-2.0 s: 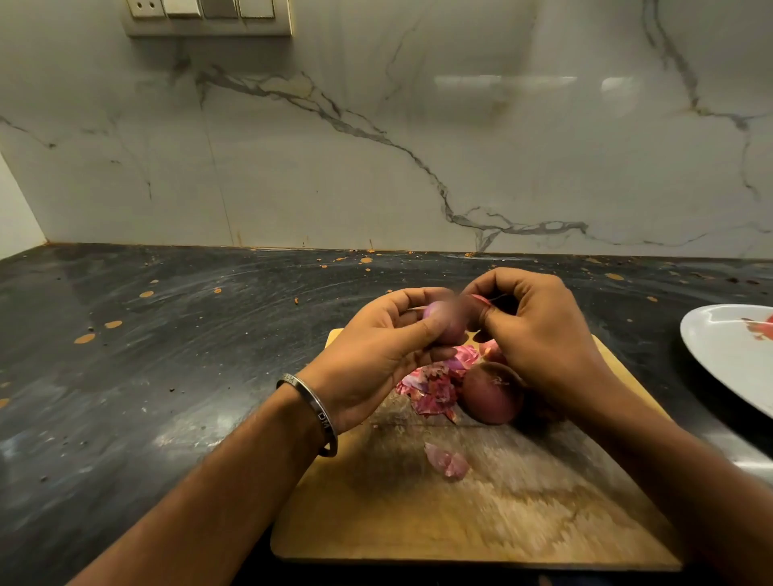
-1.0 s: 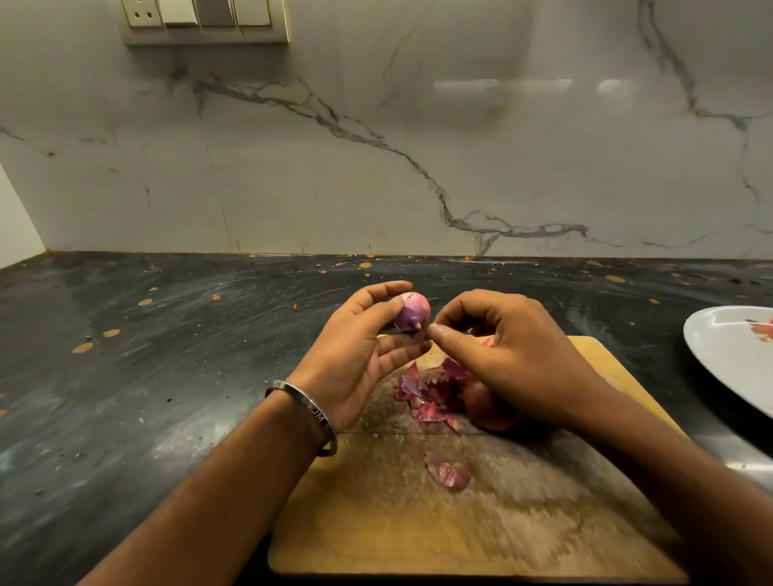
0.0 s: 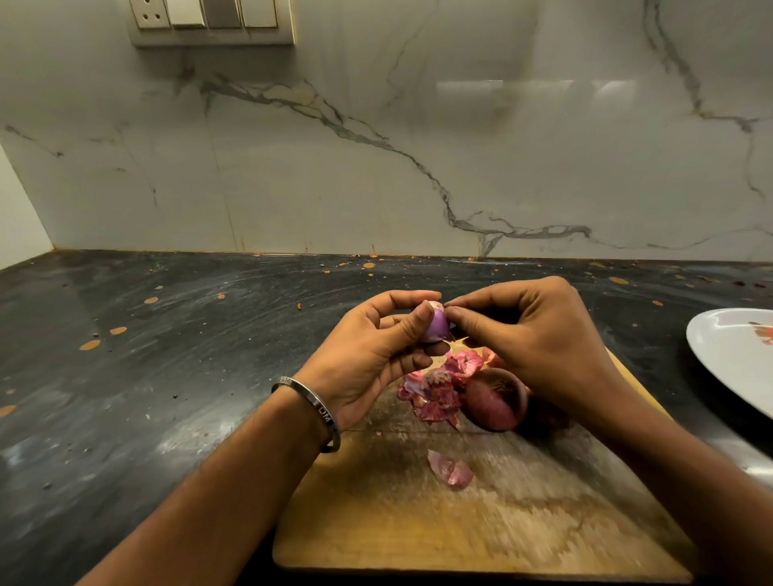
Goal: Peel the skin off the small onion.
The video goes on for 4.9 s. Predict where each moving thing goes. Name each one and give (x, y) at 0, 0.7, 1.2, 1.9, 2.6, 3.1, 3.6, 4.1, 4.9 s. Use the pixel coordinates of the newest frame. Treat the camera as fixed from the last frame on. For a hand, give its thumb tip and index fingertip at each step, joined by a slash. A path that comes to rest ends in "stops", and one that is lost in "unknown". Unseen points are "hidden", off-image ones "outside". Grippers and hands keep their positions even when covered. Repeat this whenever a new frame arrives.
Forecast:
left hand: (427, 311)/(437, 299) (427, 308)/(439, 302) (427, 309)/(445, 303) (414, 292)/(437, 312) (413, 296)/(438, 294) (410, 290)/(439, 295) (416, 297)/(438, 296) (427, 308)/(438, 296) (419, 294)/(436, 295)
right hand: (453, 314)/(447, 304) (452, 309)/(444, 304) (448, 311)/(442, 304) (445, 321)/(438, 300) (446, 321)/(437, 295) (453, 314)/(437, 292) (451, 314)/(440, 295) (459, 309)/(456, 306) (461, 312)/(452, 322)

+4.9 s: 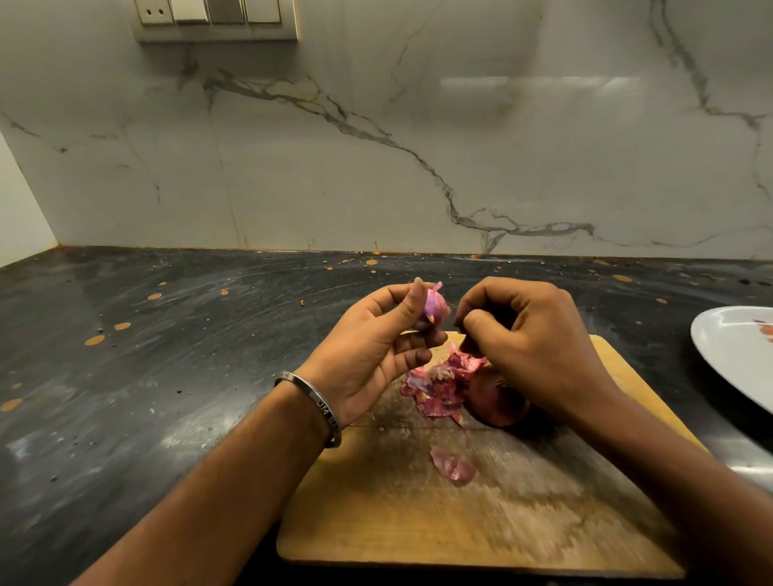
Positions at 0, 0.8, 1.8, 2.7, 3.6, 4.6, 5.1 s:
small purple onion: (432, 307) (432, 305) (435, 307) (438, 308) (439, 311) (450, 318) (420, 303)
left hand: (423, 290)/(440, 291) (421, 297)/(442, 285) (421, 296)/(444, 290) (426, 300)/(438, 289) (429, 302)/(446, 284) (435, 304)/(456, 296) (411, 287)/(419, 284)
right hand: (464, 308)/(456, 318) (459, 300)/(455, 281) (454, 307)/(450, 288) (462, 302)/(454, 289) (479, 295)/(475, 299) (477, 296)/(471, 301) (445, 328)/(442, 323)

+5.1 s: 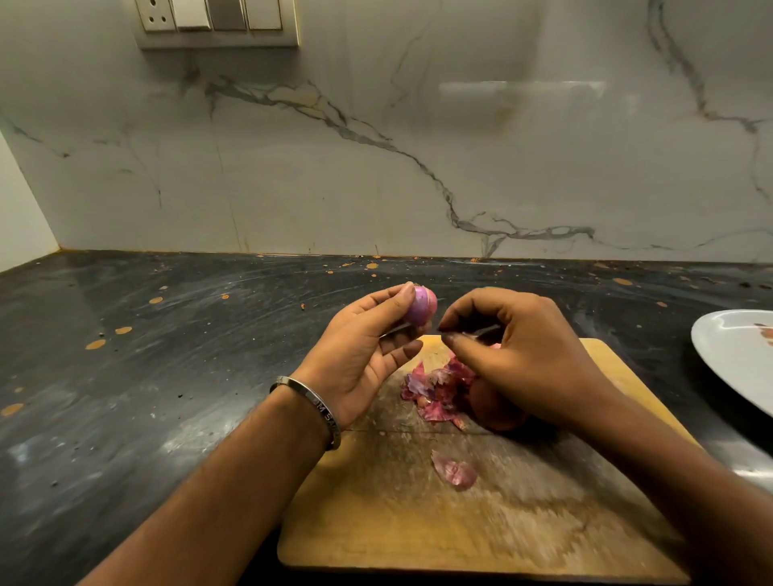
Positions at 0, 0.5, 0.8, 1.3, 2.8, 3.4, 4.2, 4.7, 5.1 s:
small purple onion: (420, 307) (437, 313) (437, 316) (439, 319) (439, 321) (442, 319) (406, 307) (427, 315) (432, 324)
left hand: (412, 291)/(419, 288) (428, 311)/(440, 294) (428, 314)/(439, 297) (433, 318)/(441, 303) (431, 315)/(442, 304) (432, 308)/(443, 298) (402, 296)/(412, 285) (424, 298)/(432, 295) (434, 311)/(432, 305)
right hand: (445, 332)/(442, 327) (454, 312)/(451, 301) (457, 312)/(449, 303) (461, 310)/(452, 309) (456, 314)/(446, 308) (467, 302)/(460, 305) (444, 349)/(439, 343) (448, 314)/(440, 298) (450, 323)/(448, 319)

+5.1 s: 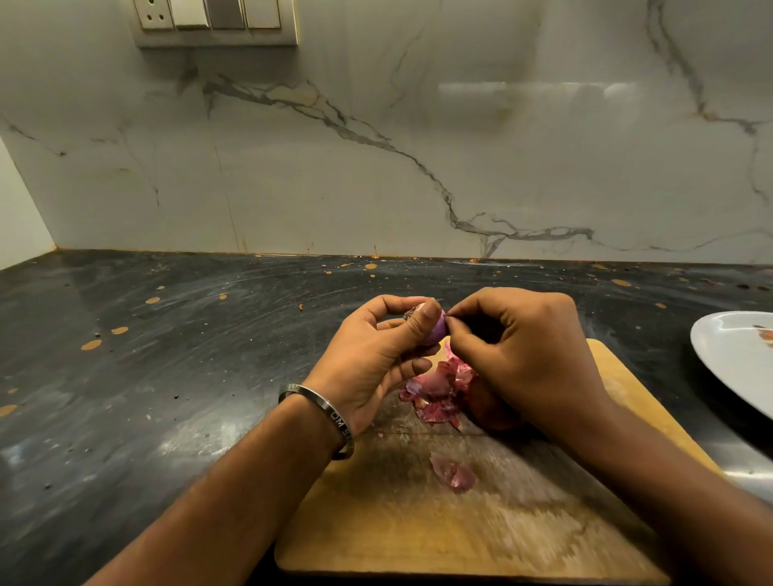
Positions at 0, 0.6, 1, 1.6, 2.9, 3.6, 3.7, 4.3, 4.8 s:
small purple onion: (431, 325) (436, 315) (423, 310) (433, 318) stops
left hand: (433, 312)/(431, 306) (424, 296)/(441, 305) (411, 290)/(429, 291) (425, 310)/(440, 293) (436, 319)/(450, 311) (427, 313)/(441, 298) (422, 313)/(439, 295) (436, 320)/(442, 301) (428, 319)/(444, 297)
right hand: (449, 324)/(447, 321) (473, 304)/(471, 309) (465, 329)/(463, 320) (451, 314)/(447, 301) (457, 315)/(454, 315) (472, 302)/(468, 307) (474, 301)/(471, 307) (457, 300)/(455, 299) (472, 302)/(466, 294)

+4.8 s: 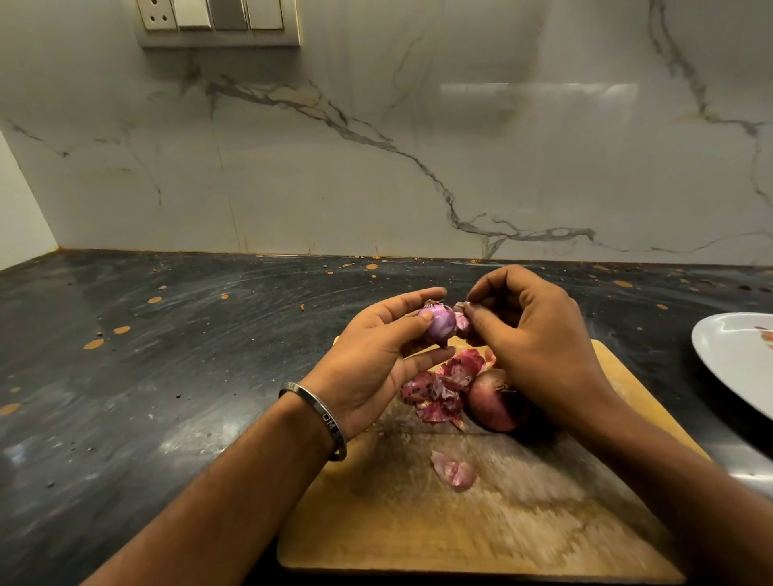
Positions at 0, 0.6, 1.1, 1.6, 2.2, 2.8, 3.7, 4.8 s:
left hand: (430, 319)/(445, 297) (411, 296)/(435, 286) (419, 302)/(434, 294) (415, 307)/(433, 290) (419, 313)/(436, 291) (431, 319)/(444, 298) (430, 315)/(447, 298) (426, 314)/(431, 295)
right hand: (474, 303)/(467, 294) (476, 310)/(460, 301) (446, 318)/(449, 303) (471, 309)/(452, 303) (454, 313)/(450, 295) (454, 316)/(447, 304) (471, 307)/(466, 310) (454, 309)/(451, 300)

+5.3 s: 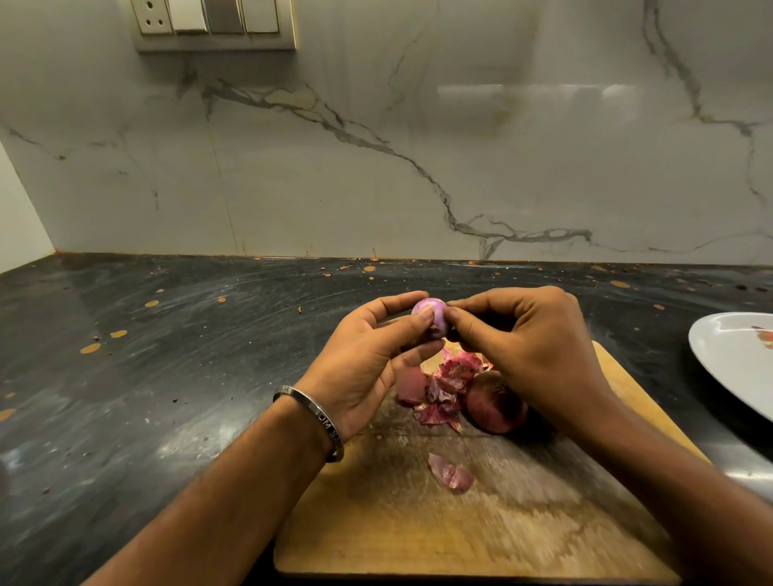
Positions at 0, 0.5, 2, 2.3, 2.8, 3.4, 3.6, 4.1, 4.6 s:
left hand: (427, 318)/(427, 299) (432, 323)/(430, 305) (424, 316)/(432, 295) (434, 331)/(436, 301) (443, 342)/(437, 307) (414, 315)/(427, 292) (417, 307)/(428, 292) (413, 306)/(422, 294) (428, 317)/(433, 298)
right hand: (448, 312)/(443, 305) (452, 316)/(450, 318) (446, 311)/(447, 297) (451, 313)/(447, 311) (454, 316)/(454, 320) (467, 311)/(464, 314) (463, 322)/(456, 314) (437, 320)/(448, 316) (454, 311)/(446, 295)

